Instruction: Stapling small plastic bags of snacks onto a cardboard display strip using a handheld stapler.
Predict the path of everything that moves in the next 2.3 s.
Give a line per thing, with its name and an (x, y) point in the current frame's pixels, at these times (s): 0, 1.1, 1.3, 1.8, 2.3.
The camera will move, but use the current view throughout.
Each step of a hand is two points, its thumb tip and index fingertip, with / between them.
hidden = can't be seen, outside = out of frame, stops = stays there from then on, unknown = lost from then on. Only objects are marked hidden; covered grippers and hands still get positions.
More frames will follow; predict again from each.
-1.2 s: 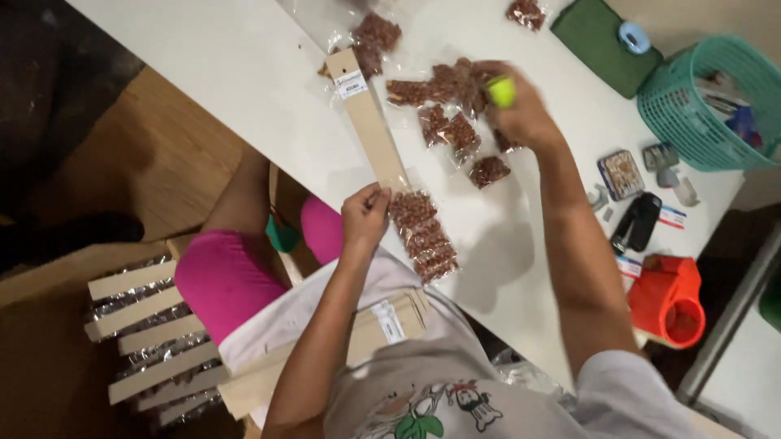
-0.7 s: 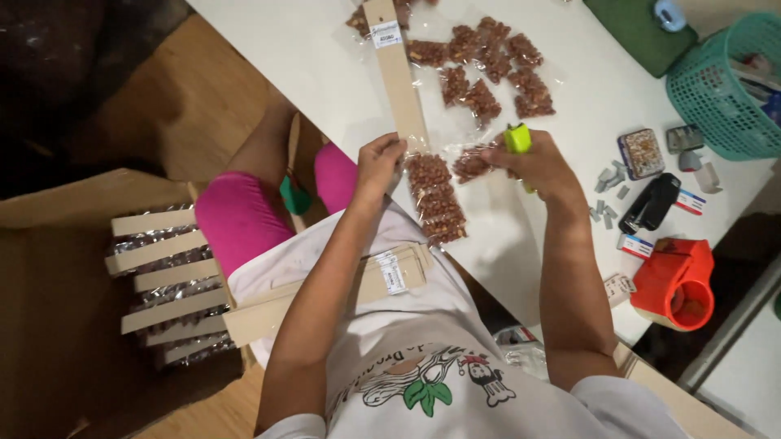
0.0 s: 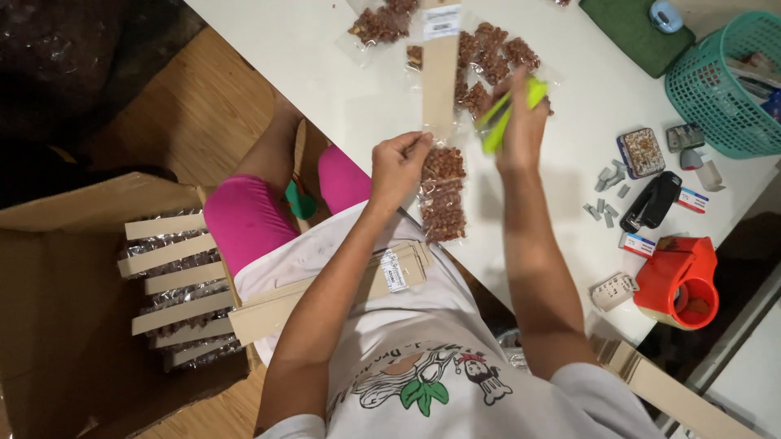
lime green stapler: (506, 116) (504, 114) (478, 136) (509, 101) (473, 91)
cardboard display strip with attached snack bags: (439, 116) (412, 140) (416, 130) (442, 121) (446, 127)
small clear bag of brown snacks: (443, 162) (428, 170) (431, 177) hidden hidden
small clear bag of brown snacks: (476, 100) (487, 138) (440, 157) (449, 158) (448, 162)
left hand: (430, 138)/(437, 142) (402, 138)/(403, 136) (391, 123)/(408, 136) (434, 136)/(435, 130) (434, 140)/(442, 137)
right hand: (507, 85)/(492, 98) (482, 136)/(491, 121) (444, 146)/(452, 134) (504, 68)/(487, 81) (475, 50)/(458, 72)

